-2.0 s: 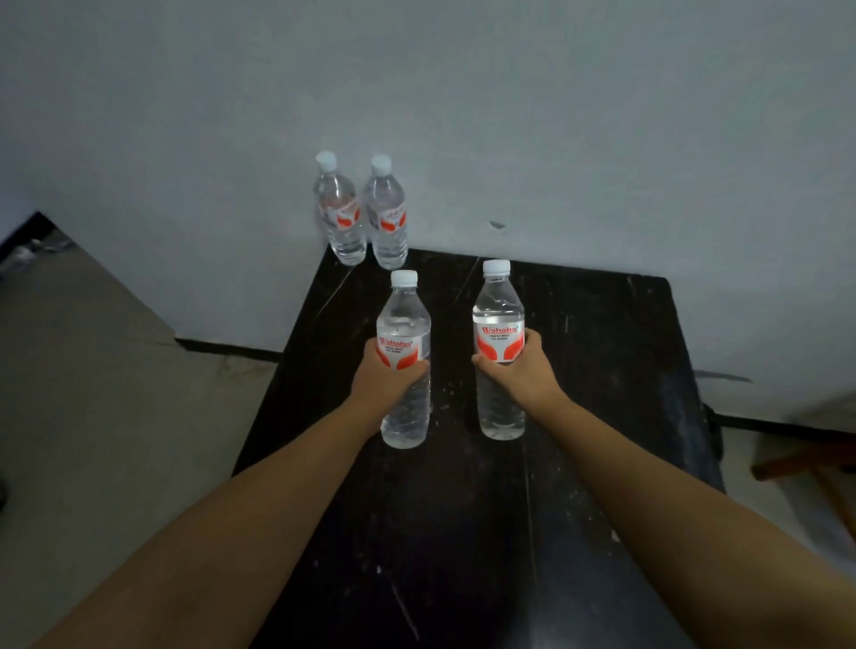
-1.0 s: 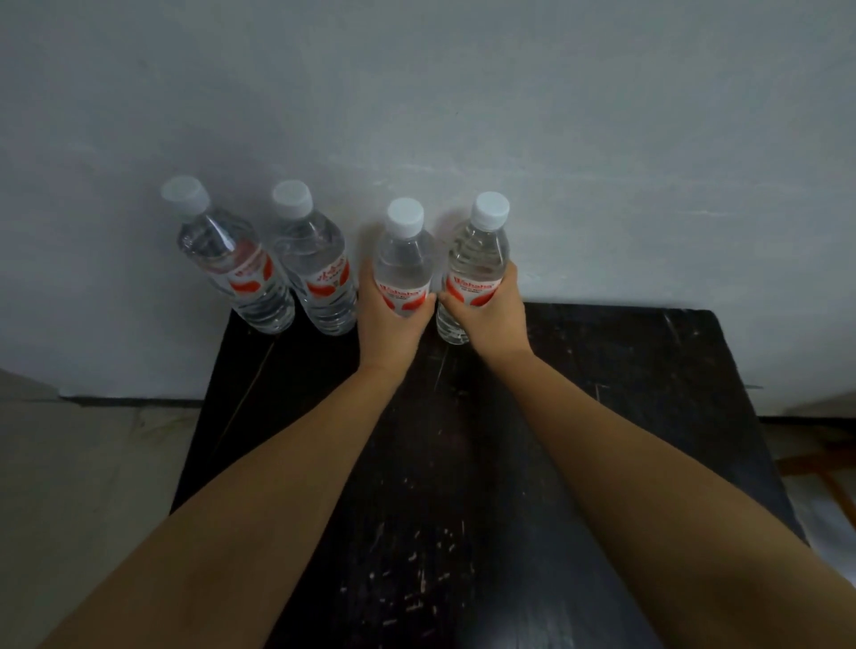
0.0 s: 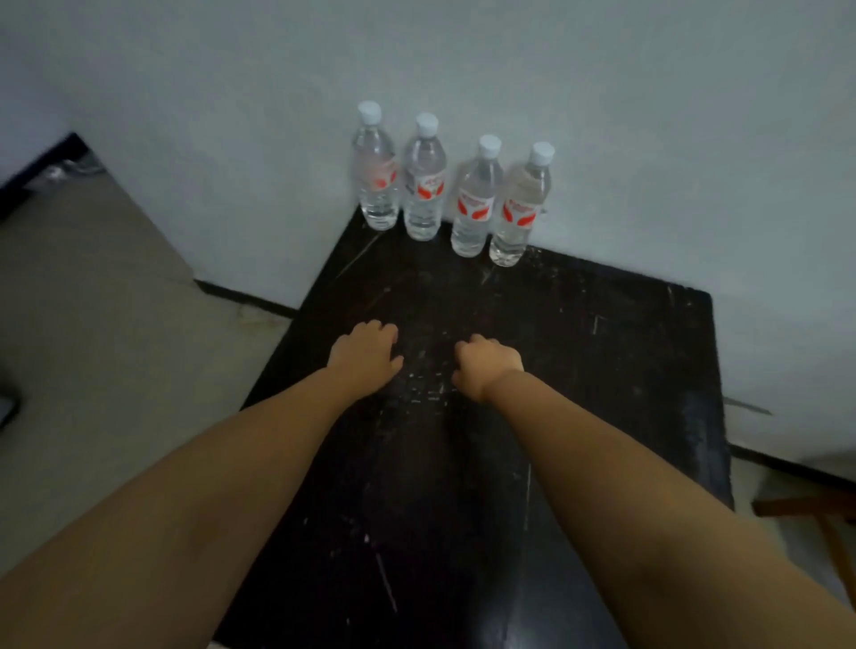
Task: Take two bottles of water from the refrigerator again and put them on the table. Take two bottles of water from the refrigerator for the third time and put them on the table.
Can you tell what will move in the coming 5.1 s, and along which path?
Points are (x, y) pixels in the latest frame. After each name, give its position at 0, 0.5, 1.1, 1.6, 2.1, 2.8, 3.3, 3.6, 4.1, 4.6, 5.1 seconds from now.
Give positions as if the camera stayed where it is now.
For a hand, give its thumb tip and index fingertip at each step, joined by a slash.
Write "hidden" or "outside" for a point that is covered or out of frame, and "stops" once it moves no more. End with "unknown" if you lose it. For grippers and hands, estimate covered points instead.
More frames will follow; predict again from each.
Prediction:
left hand: (403, 351)/(394, 334) (101, 524)/(85, 504) outside unknown
right hand: (454, 368)/(460, 351) (172, 476)/(187, 458) outside unknown

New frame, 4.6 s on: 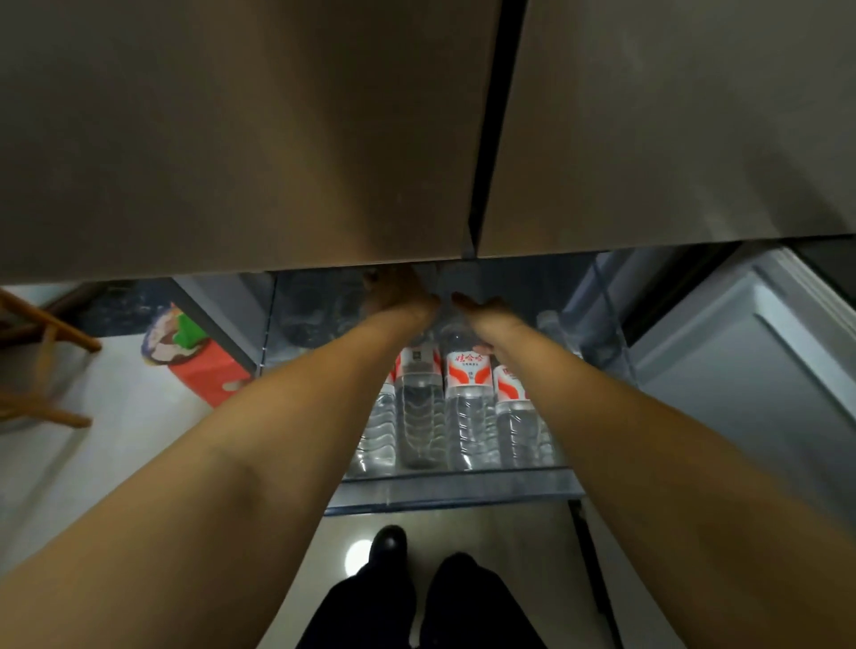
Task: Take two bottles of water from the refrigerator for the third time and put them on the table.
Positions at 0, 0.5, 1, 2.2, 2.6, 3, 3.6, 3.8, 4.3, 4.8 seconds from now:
clear water bottle with red and white label: hidden (434, 327) (436, 333) (508, 566) outside outside outside hidden hidden hidden
clear water bottle with red and white label: hidden (483, 345) (491, 340) (639, 643) outside outside hidden hidden hidden hidden
left hand: (440, 292)/(399, 257) (454, 364)/(412, 330) (470, 330)/(405, 322) (543, 577)/(573, 570) outside outside unknown
right hand: (450, 291)/(472, 304) (471, 376)/(477, 375) (462, 319)/(494, 335) (659, 620)/(627, 549) outside outside unknown

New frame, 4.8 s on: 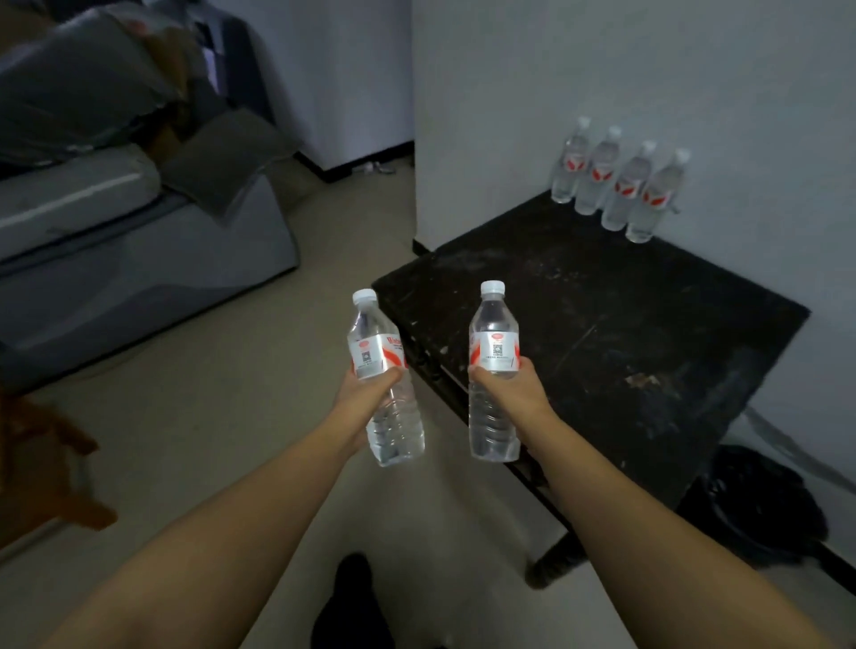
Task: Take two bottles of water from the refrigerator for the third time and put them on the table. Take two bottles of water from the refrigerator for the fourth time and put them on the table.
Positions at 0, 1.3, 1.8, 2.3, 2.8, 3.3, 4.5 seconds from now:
clear water bottle with red and white label: (384, 377) (591, 233) (559, 194) (552, 178) (551, 182) (550, 177) hidden
clear water bottle with red and white label: (495, 372) (651, 256) (599, 210) (583, 183) (580, 188) (578, 187) hidden
left hand: (406, 374)/(394, 360) (606, 241)/(601, 239) (564, 207)/(566, 204) (557, 192)/(555, 179) (554, 197)/(551, 182) (531, 217)/(533, 208) (290, 297)/(284, 302)
right hand: (469, 366)/(500, 356) (633, 249)/(663, 260) (581, 211)/(610, 215) (566, 190)/(592, 184) (561, 196)/(592, 193) (550, 223)/(557, 227) (323, 289)/(327, 290)

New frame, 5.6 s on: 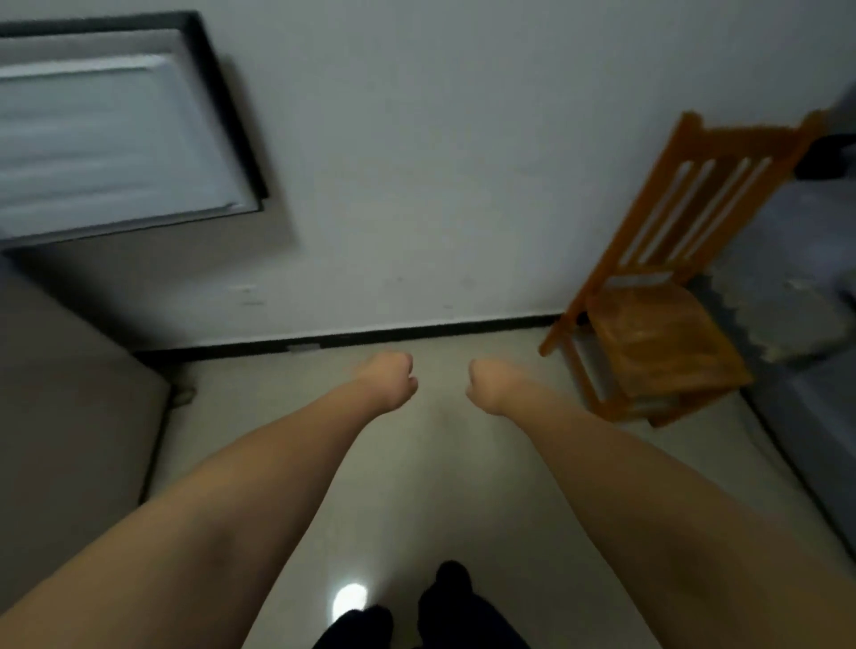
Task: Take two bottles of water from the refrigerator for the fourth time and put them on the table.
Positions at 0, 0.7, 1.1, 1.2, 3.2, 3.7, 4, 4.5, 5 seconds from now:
left hand: (411, 375)/(403, 369) (137, 390)/(133, 397) outside outside outside outside outside outside outside
right hand: (476, 381)/(477, 378) (206, 346)/(213, 349) (15, 334)/(34, 334) outside outside outside outside outside outside

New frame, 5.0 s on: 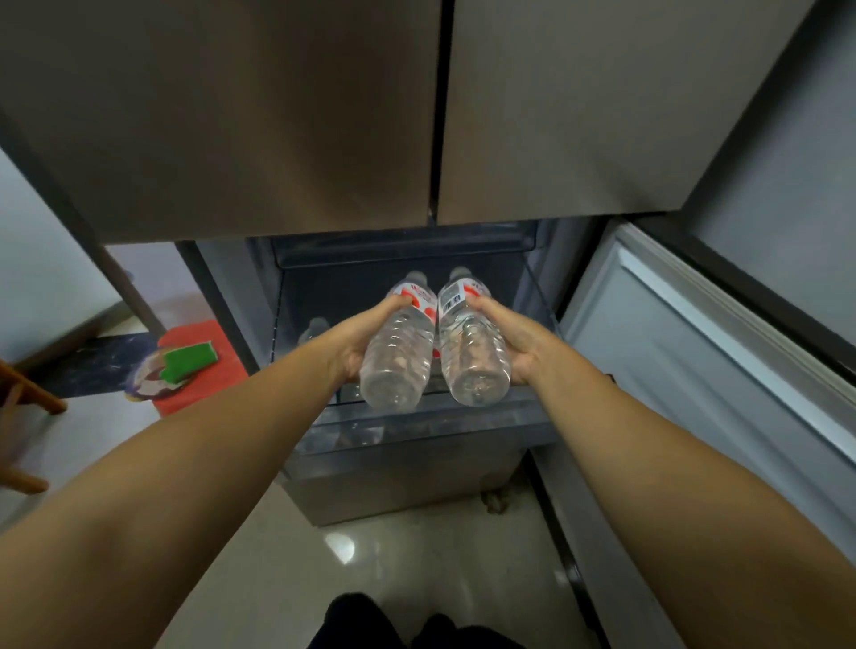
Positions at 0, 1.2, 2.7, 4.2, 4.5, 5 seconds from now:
clear water bottle with red and white label: (403, 337) (561, 623) hidden hidden hidden hidden
clear water bottle with red and white label: (469, 333) outside hidden hidden hidden hidden
left hand: (421, 300)/(425, 330) outside/(603, 595) unknown
right hand: (453, 300)/(445, 321) outside unknown

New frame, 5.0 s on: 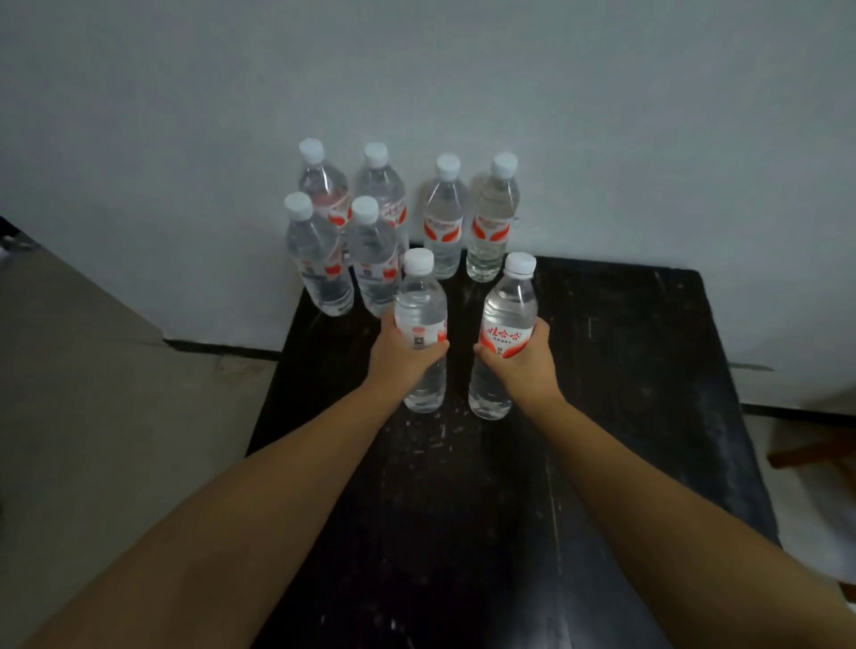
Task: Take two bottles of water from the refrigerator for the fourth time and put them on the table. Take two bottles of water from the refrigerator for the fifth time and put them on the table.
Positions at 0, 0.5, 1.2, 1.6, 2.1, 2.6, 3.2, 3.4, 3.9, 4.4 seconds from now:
clear water bottle with red and white label: (421, 333) (441, 268) (439, 270) (439, 270) (439, 270) hidden hidden hidden hidden hidden
clear water bottle with red and white label: (504, 340) (495, 272) (489, 271) (489, 271) (489, 271) hidden hidden hidden hidden hidden
left hand: (448, 344)/(407, 303) (464, 281)/(434, 243) (434, 341)/(411, 314) (371, 450)/(361, 455) outside outside unknown
right hand: (476, 350)/(516, 316) (467, 280)/(508, 246) (478, 361)/(492, 339) (431, 458)/(436, 454) outside outside unknown

